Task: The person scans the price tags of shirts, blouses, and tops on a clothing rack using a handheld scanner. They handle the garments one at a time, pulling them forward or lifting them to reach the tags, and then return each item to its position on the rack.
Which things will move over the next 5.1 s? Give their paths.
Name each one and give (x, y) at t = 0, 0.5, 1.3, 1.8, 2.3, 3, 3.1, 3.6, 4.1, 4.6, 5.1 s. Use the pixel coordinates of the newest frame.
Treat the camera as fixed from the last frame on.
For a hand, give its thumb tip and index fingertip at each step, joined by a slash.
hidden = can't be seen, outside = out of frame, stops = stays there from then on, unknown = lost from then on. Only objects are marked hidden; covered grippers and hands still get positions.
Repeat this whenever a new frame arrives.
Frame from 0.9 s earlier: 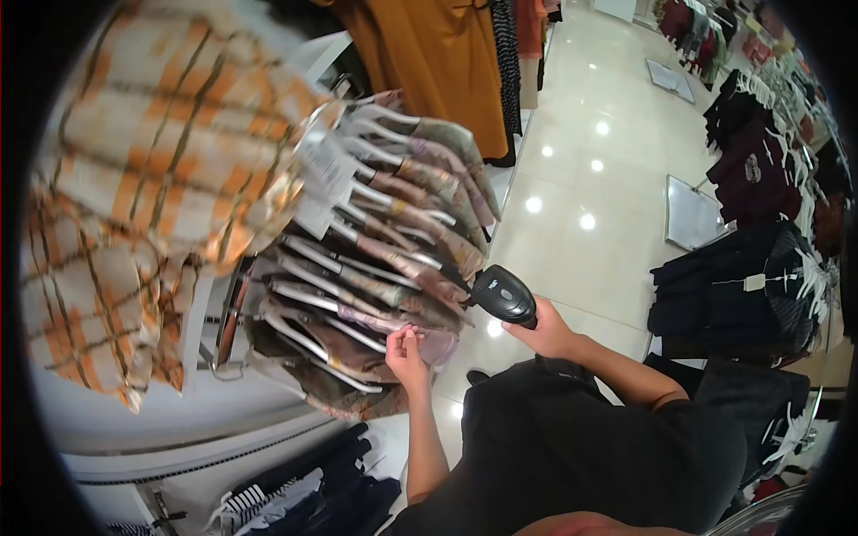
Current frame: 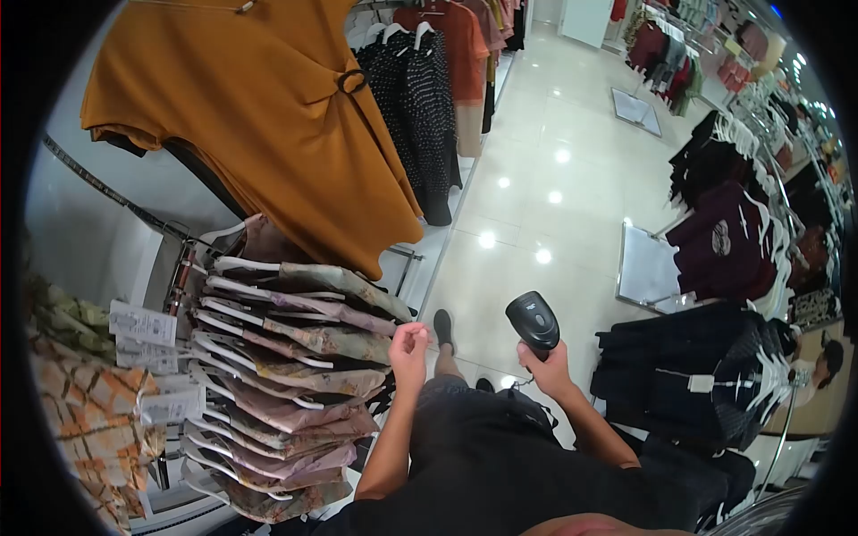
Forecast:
black handheld barcode scanner: (534, 323) (483, 184) (557, 92) (554, 61) (550, 31) (566, 14) (563, 11) outside outside outside outside
left hand: (423, 332)/(423, 326) (400, 188)/(401, 185) (485, 77)/(486, 75) (495, 49)/(494, 49) (506, 26)/(506, 26) (539, 15)/(538, 16) (536, 15)/(535, 16) (523, 1)/(522, 2) (519, 3)/(518, 4) (515, 11)/(513, 11) outside
right hand: (518, 348)/(523, 345) (469, 208)/(473, 204) (548, 99)/(549, 98) (548, 65)/(549, 65) (545, 33)/(547, 34) (566, 15)/(565, 16) (564, 12)/(562, 13) outside outside outside outside

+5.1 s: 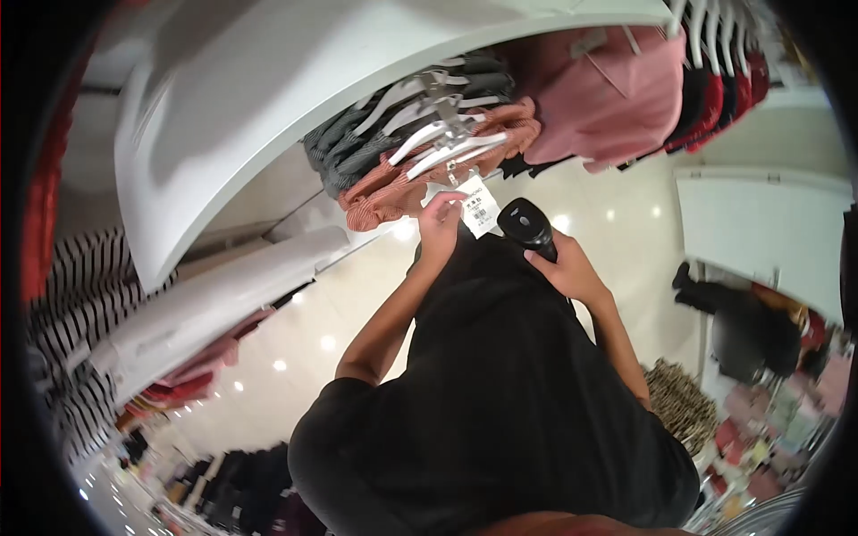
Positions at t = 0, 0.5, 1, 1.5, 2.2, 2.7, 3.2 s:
black handheld barcode scanner: (527, 226) (544, 236) (583, 276) (565, 300) (514, 326) (519, 260) (568, 206)
white price tag of salmon knit top: (477, 206) (490, 207) (525, 247) (511, 257) (490, 216) (473, 185) (473, 185)
left hand: (458, 205)/(463, 200) (479, 221)/(476, 210) (533, 269)/(528, 261) (518, 303)/(510, 292) (541, 339)/(530, 311) (547, 264)/(538, 246) (599, 217)/(582, 199)
right hand: (530, 254)/(531, 231) (559, 258)/(553, 239) (600, 295)/(587, 276) (574, 327)/(568, 309) (532, 356)/(521, 327) (627, 250)/(622, 246) (624, 238)/(616, 237)

